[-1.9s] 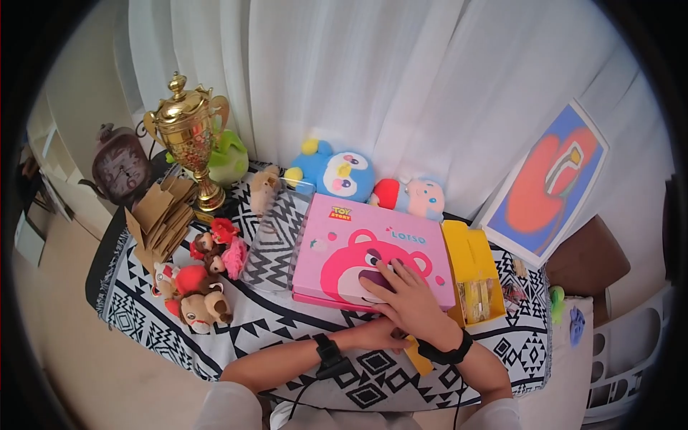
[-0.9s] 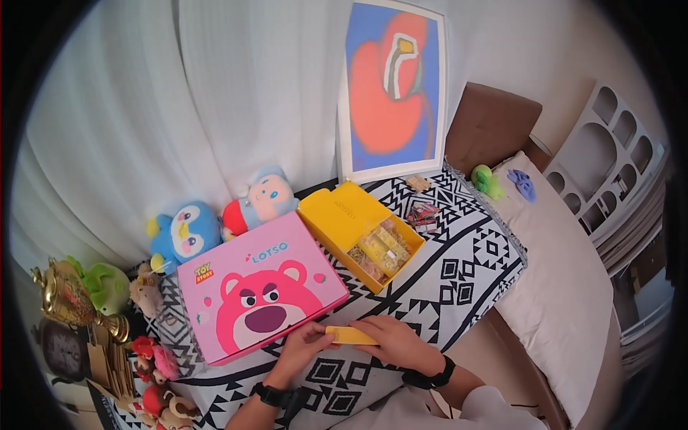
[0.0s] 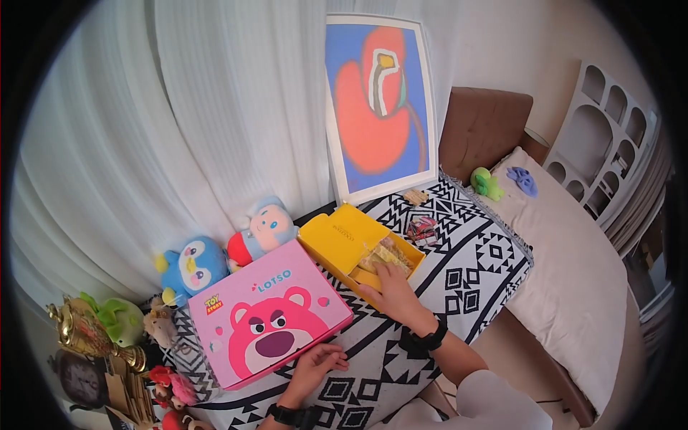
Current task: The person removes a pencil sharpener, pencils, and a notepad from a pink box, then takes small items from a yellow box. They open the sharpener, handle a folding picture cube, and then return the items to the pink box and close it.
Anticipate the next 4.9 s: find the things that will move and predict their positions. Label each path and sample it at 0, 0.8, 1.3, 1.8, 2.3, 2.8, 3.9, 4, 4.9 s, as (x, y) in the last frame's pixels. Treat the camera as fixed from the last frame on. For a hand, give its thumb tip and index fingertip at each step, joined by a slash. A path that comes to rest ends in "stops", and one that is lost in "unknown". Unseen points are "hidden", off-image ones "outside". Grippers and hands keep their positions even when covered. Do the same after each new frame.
colorful folding picture cube: (423, 230) (423, 230) (421, 228) (444, 237) (365, 358) (328, 386) (325, 388) (324, 389) (319, 385)
left hand: (336, 354)/(341, 349) (335, 355)/(342, 351) (334, 354)/(341, 351) (337, 355)/(342, 351) (349, 362)/(349, 336) (323, 387)/(319, 369) (313, 390)/(307, 367) (313, 388)/(306, 368) (313, 389)/(304, 360)
right hand: (367, 288)/(374, 269) (374, 291)/(371, 284) (413, 237)/(423, 216) (440, 235)/(448, 230) (372, 367)/(351, 328) (342, 393)/(311, 369) (346, 371)/(316, 356) (340, 371)/(317, 358) (341, 378)/(316, 360)

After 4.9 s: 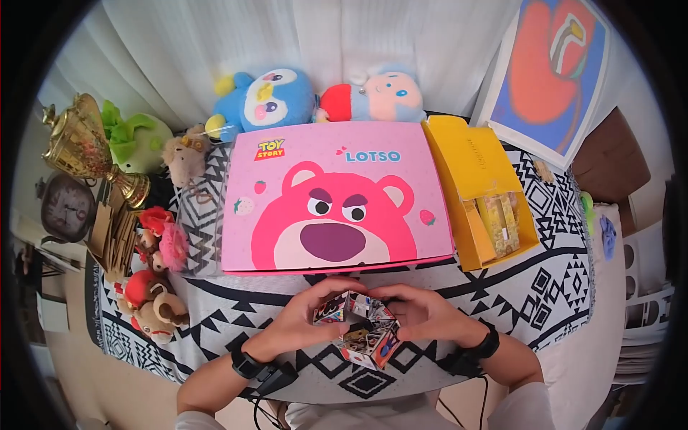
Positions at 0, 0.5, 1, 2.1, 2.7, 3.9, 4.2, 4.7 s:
colorful folding picture cube: (359, 328) (371, 326) (376, 330) (359, 330) (381, 325) (377, 317) stops
left hand: (350, 330)/(359, 283) (349, 324)/(358, 287) (343, 333)/(361, 291) (337, 302)/(347, 279) (348, 329)/(355, 289) (347, 323)/(356, 287) (343, 311)/(357, 278) (347, 324)/(360, 300)
right hand: (395, 334)/(373, 291) (407, 314)/(374, 293) (413, 310)/(375, 292) (391, 357)/(367, 314) (419, 297)/(397, 297) (404, 318)/(387, 281) (406, 314)/(389, 272) (403, 316)/(387, 279)

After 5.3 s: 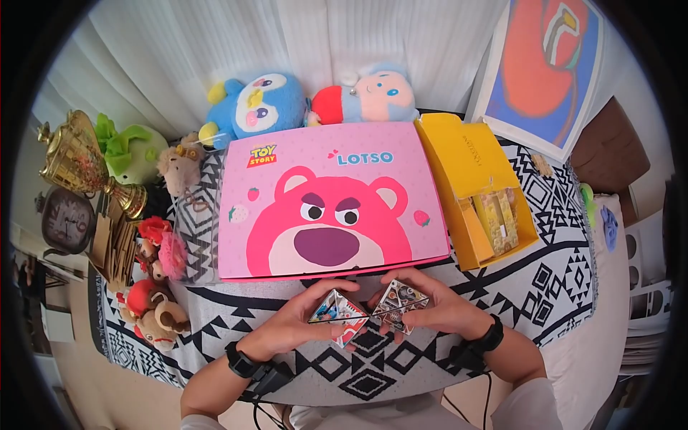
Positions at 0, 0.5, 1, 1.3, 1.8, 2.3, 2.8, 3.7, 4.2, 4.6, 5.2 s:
left hand: (345, 330)/(356, 289) (344, 327)/(351, 291) (344, 320)/(348, 287) (346, 326)/(347, 289) (350, 327)/(343, 296) (327, 310)/(344, 287) (322, 307)/(353, 288) (342, 327)/(345, 292) (321, 293)/(354, 285) (344, 339)/(357, 288) (350, 352)/(362, 288)
right hand: (405, 317)/(380, 277) (402, 326)/(377, 285) (400, 311)/(382, 286) (394, 316)/(379, 288) (396, 304)/(387, 282) (400, 298)/(391, 281) (401, 297)/(391, 283) (411, 318)/(378, 285) (404, 303)/(381, 279) (403, 308)/(382, 283) (406, 316)/(380, 301)

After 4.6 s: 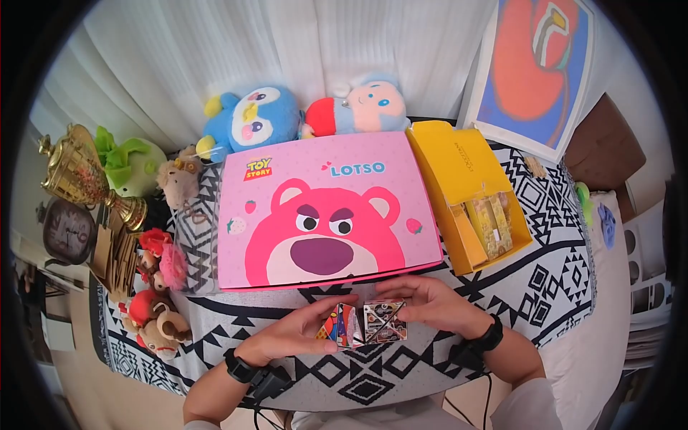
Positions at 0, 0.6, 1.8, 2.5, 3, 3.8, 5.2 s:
left hand: (341, 345)/(353, 295) (347, 357)/(358, 295) (341, 342)/(362, 302) (350, 343)/(354, 299) (350, 338)/(352, 292) (302, 305)/(354, 292) (347, 369)/(357, 308)
right hand: (398, 314)/(377, 290) (401, 321)/(376, 307) (391, 355)/(363, 307) (391, 348)/(373, 291) (387, 343)/(377, 291) unknown

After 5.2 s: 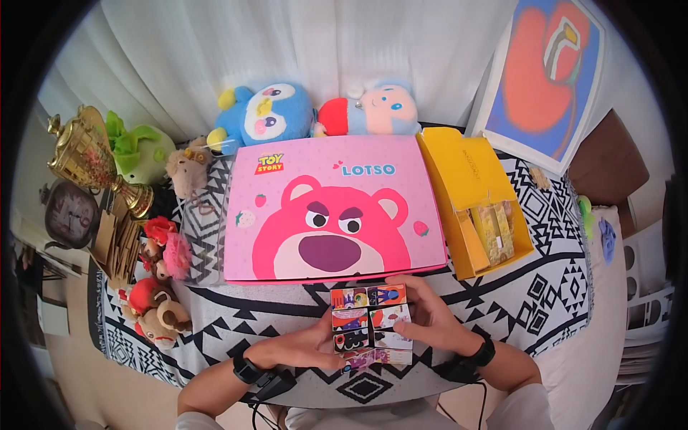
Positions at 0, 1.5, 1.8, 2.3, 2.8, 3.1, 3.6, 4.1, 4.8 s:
colorful folding picture cube: (371, 327) (388, 343) (388, 345) (374, 312) (376, 313) (373, 313) (370, 316) (376, 314) (371, 327)
left hand: (348, 366)/(361, 307) (366, 356)/(361, 315) (361, 355)/(358, 315) (353, 331)/(343, 295) (356, 341)/(357, 299) (350, 337)/(350, 300) (351, 333)/(348, 299) (357, 342)/(359, 302) (353, 333)/(352, 291)
right hand: (395, 327)/(389, 280) (390, 345)/(367, 312) (394, 328)/(369, 320) (392, 323)/(389, 289) (398, 312)/(389, 292) (392, 339)/(385, 294) (390, 343)/(379, 294) (389, 334)/(380, 295) (396, 335)/(381, 293)

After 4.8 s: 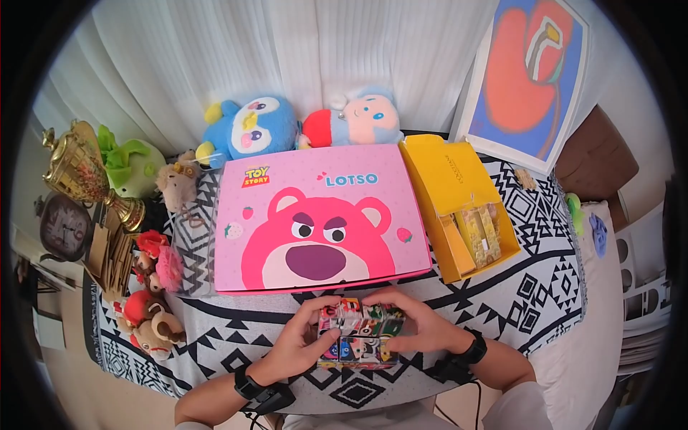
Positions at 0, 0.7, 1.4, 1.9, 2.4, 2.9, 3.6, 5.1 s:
left hand: (341, 339)/(339, 298) (339, 339)/(339, 295) (342, 341)/(337, 293) (340, 345)/(347, 318) (334, 338)/(335, 325) (338, 337)/(336, 308) (337, 342)/(348, 313) (358, 376)/(359, 314)
right hand: (383, 340)/(367, 300) (386, 335)/(371, 290) (380, 335)/(364, 299) (373, 354)/(360, 306) (385, 365)/(355, 311) (391, 344)/(361, 306) (381, 339)/(364, 313) (372, 374)/(364, 319)

